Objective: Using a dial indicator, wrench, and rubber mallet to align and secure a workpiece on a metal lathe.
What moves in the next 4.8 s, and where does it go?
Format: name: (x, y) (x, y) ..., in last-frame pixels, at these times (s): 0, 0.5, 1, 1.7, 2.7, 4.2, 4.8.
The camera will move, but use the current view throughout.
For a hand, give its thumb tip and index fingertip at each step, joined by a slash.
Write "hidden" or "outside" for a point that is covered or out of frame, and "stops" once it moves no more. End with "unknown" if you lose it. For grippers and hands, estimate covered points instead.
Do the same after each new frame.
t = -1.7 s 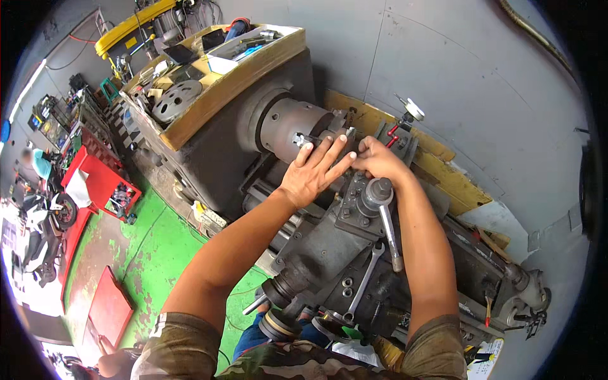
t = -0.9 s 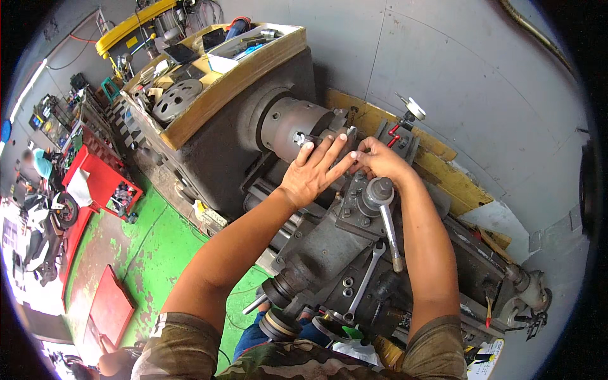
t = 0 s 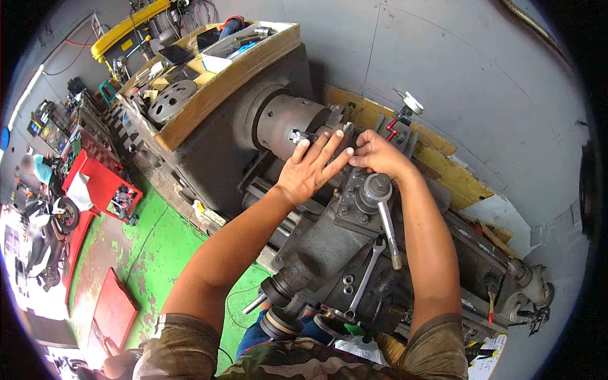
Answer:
silver combination wrench: (366, 276) (366, 276) (366, 276) (366, 276) (366, 276) (368, 282) (375, 299)
right hand: (350, 160)/(356, 148) (347, 158)/(354, 146) (345, 158)/(351, 146) (346, 159)/(352, 146) (345, 158)/(350, 145) (378, 246)/(394, 237) (399, 269)/(414, 257)

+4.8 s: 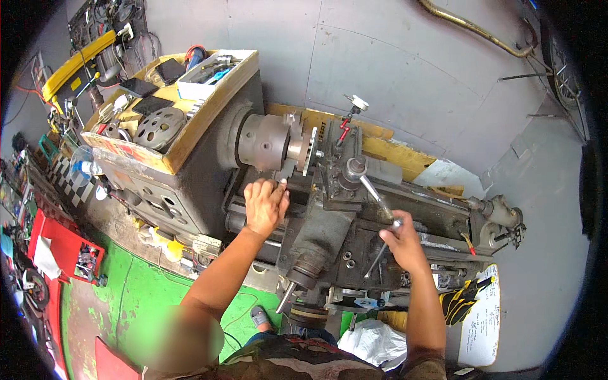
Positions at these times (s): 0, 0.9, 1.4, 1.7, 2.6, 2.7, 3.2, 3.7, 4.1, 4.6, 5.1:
silver combination wrench: (381, 253) (350, 134) (325, 140) (322, 143) (334, 121) (336, 120) (338, 123) (338, 135) (334, 132) (343, 119) (333, 137)
left hand: (286, 192)/(283, 184) (308, 135)/(302, 129) (313, 129)/(304, 125) (317, 124)/(306, 121) (320, 133)/(304, 126) stops
right hand: (385, 230)/(392, 218) (368, 128)/(375, 114) (347, 138)/(353, 123) (347, 144)/(352, 129) (345, 100)/(350, 90) (345, 96)/(349, 93) (344, 113)/(347, 116) (339, 146)/(345, 143) (337, 138)/(342, 134) (345, 104)/(346, 107) (343, 146)/(347, 143)

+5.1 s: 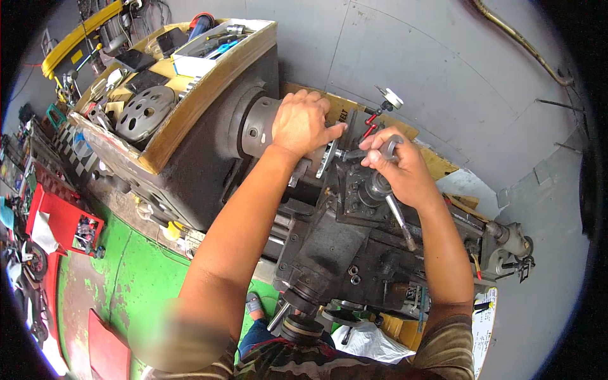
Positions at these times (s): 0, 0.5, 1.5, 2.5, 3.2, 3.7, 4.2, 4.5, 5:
silver combination wrench: (367, 152) (361, 165) (363, 139) (367, 143) (362, 129) (363, 118) (383, 120) (508, 189) (419, 368)
left hand: (342, 127)/(321, 117) (341, 127)/(322, 115) (341, 128)/(324, 115) (339, 124)/(315, 117) (337, 125)/(316, 117) (337, 123)/(316, 118) (331, 109)/(313, 114) (319, 123)/(313, 121) (279, 169)/(264, 185)
right hand: (369, 152)/(374, 148) (360, 181)/(367, 171) (365, 137)/(369, 124) (371, 137)/(371, 138) (364, 112)/(362, 113) (368, 92)/(367, 98) (383, 106)/(383, 108) (504, 184)/(501, 175) (432, 364)/(429, 361)

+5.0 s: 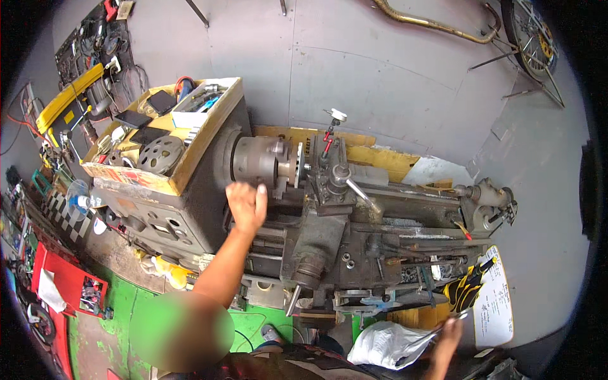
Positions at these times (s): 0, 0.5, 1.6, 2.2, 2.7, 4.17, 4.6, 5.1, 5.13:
silver combination wrench: (441, 328) (372, 375) hidden hidden hidden hidden hidden hidden hidden
dial indicator on red articulated arm: (338, 116) (338, 116) (338, 116) (338, 116) (337, 123) (303, 128) (296, 129) stops
cylindrical metal lathe chuck: (257, 161) (258, 160) (261, 164) (266, 142) stops
left hand: (264, 187)/(255, 202) (283, 107)/(274, 114) (283, 143)/(278, 142) (277, 121)/(268, 123) (342, 123)/(333, 103) (315, 126)/(300, 126) (306, 117)/(292, 129) stops
right hand: (451, 319)/(447, 318) (383, 369)/(381, 368) outside (478, 263)/(481, 257) (332, 161)/(329, 151) (319, 141)/(317, 143) (316, 153)/(315, 140) stops

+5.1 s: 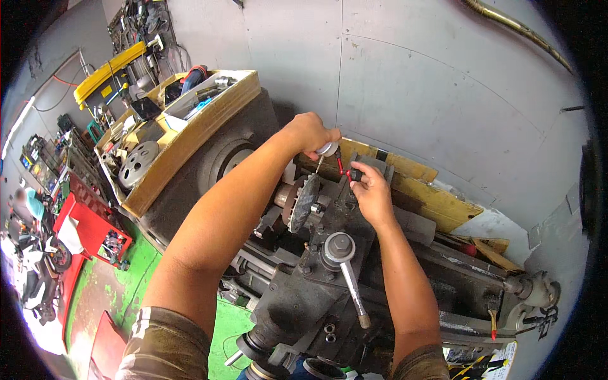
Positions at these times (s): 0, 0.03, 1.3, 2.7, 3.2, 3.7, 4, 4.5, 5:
right hand: (352, 184)/(353, 164) (352, 184)/(353, 164) (353, 176)/(365, 161) (345, 173)/(344, 167) (351, 176)/(355, 160) (350, 180)/(352, 160) (351, 181)/(353, 160) (349, 171)/(359, 163) (348, 171)/(356, 161)

